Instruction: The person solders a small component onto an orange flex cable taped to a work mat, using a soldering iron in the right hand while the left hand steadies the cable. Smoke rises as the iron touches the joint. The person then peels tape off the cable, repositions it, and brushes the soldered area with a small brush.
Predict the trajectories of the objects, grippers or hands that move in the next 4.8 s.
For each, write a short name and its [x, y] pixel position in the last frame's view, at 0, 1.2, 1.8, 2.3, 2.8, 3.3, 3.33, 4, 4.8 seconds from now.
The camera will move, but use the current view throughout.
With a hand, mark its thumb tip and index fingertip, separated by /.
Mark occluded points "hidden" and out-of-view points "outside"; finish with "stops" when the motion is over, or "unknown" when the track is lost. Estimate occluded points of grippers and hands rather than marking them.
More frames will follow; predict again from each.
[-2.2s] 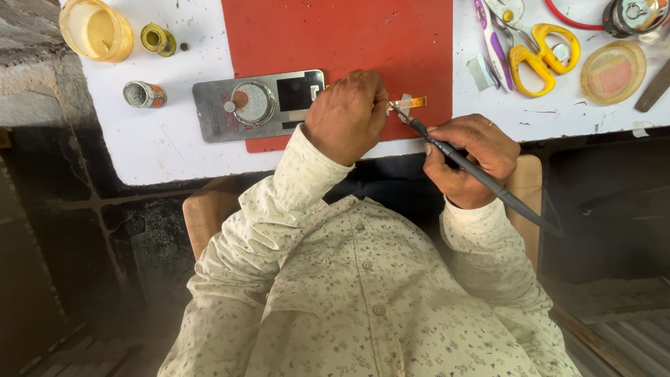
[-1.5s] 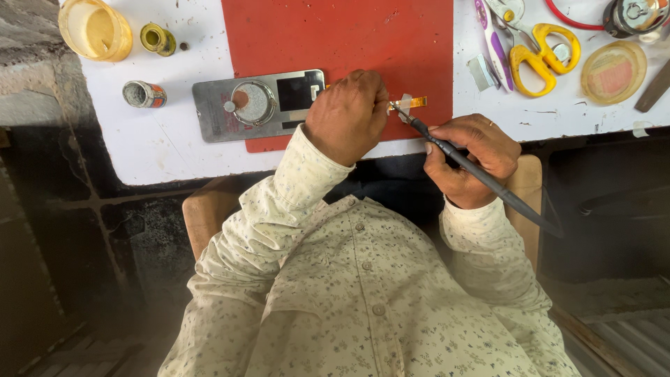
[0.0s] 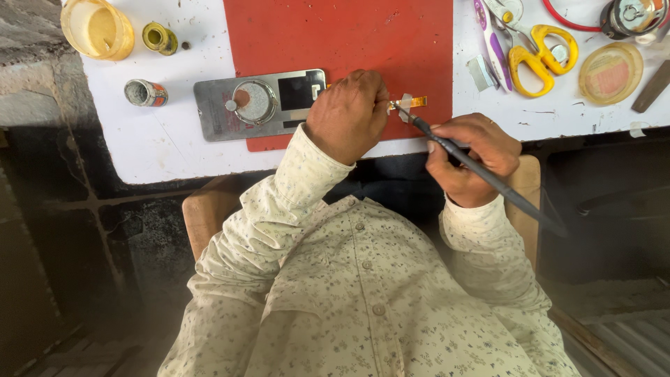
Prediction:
black soldering iron: [476, 168] [486, 167] [518, 145] [515, 71] [511, 48] [514, 51] [514, 51] [514, 58] [514, 58]
silver razor blade: [477, 73] [477, 73] [477, 73] [477, 73] [477, 73] [477, 73] [477, 73] [477, 73] [472, 101]
narrow metal blade sliver: [489, 71] [489, 71] [489, 71] [489, 71] [489, 71] [489, 71] [489, 71] [487, 87] [485, 101]
left hand: [377, 98]/[373, 101] [380, 98]/[373, 99] [377, 90]/[376, 81] [375, 105]/[366, 98] [386, 101]/[381, 87] [391, 96]/[386, 93] stops
right hand: [433, 140]/[442, 126] [441, 135]/[449, 124] [494, 126]/[505, 110] [506, 54]/[498, 48] [504, 61]/[475, 56] [552, 72]/[552, 76] [552, 73]/[553, 75] [487, 84]/[493, 77] [476, 133]/[480, 113]

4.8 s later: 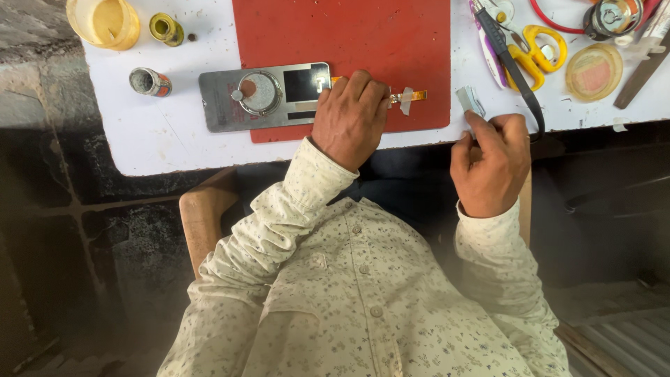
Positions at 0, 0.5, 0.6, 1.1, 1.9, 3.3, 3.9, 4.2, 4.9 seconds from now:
silver razor blade: [466, 101] [463, 105] [459, 116] [470, 105] [461, 78] [451, 89] [402, 104] stops
narrow metal blade sliver: [476, 103] [476, 104] [477, 112] [475, 103] [453, 91] stops
right hand: [467, 135]/[471, 116] [442, 147]/[468, 119] [449, 145]/[467, 124] [480, 113]/[488, 107] [467, 84]/[471, 82] [454, 92]/[469, 93] [408, 114]/[410, 98] [408, 114]/[408, 99] [406, 113]/[404, 104]

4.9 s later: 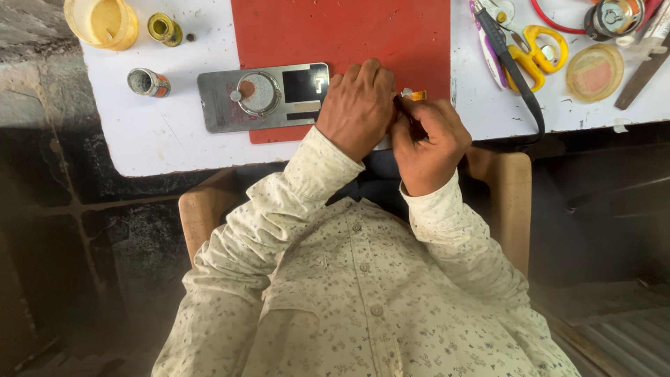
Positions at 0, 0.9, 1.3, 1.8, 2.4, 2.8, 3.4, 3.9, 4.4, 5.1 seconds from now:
black soldering iron: [507, 60] [507, 60] [507, 60] [507, 60] [508, 61] [495, 93] [464, 131] [491, 142] [517, 150] [481, 163]
silver razor blade: [399, 103] [471, 79] stops
left hand: [386, 95]/[381, 87] [386, 91]/[382, 93] [397, 105]/[394, 103] [395, 111]/[388, 108] [390, 104]/[384, 102] [442, 138]/[445, 132] [461, 156]/[470, 155] [419, 170]/[426, 164] [373, 97]/[368, 96] [368, 98]/[365, 98]
right hand: [406, 113]/[404, 104] [478, 88]/[485, 80] [420, 116]/[428, 98] [413, 109]/[418, 104] [508, 87]/[526, 73] [497, 115]/[507, 107] [435, 201]/[480, 144] [544, 207]/[510, 138] [540, 168]/[527, 125] [442, 138]/[450, 126]

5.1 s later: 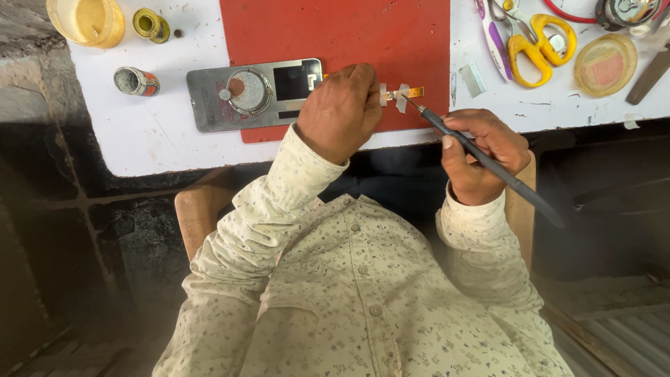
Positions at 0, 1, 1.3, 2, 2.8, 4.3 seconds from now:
black soldering iron: [484, 159] [465, 161] [464, 160] [467, 161] [461, 160] [478, 161]
left hand: [368, 91]/[365, 91] [373, 96]/[368, 92] [373, 95]/[368, 93] [372, 92]/[368, 89] [370, 92]/[366, 95] [388, 92]/[368, 90]
right hand: [444, 133]/[452, 120] [432, 132]/[441, 120] [432, 133]/[440, 121] [434, 135]/[442, 121] [427, 134]/[434, 121] [447, 134]/[456, 119]

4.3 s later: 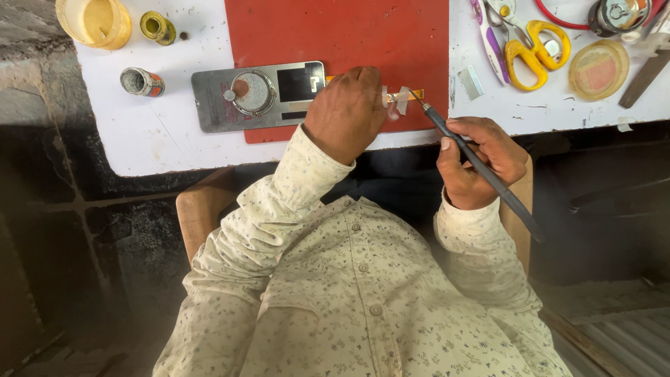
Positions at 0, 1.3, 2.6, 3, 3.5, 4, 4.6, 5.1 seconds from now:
black soldering iron: [476, 163] [457, 166] [472, 160] [477, 161] [580, 155] hidden hidden hidden
left hand: [387, 96]/[367, 94] [375, 90]/[369, 87] [371, 92]/[366, 95] [373, 92]/[367, 91] [372, 86]/[365, 95] [354, 89]/[346, 88] [327, 76]/[319, 76] [318, 70]/[310, 69]
right hand: [446, 137]/[454, 123] [426, 140]/[431, 125] [444, 134]/[451, 124] [449, 134]/[457, 122] [582, 148]/[585, 129] outside outside outside

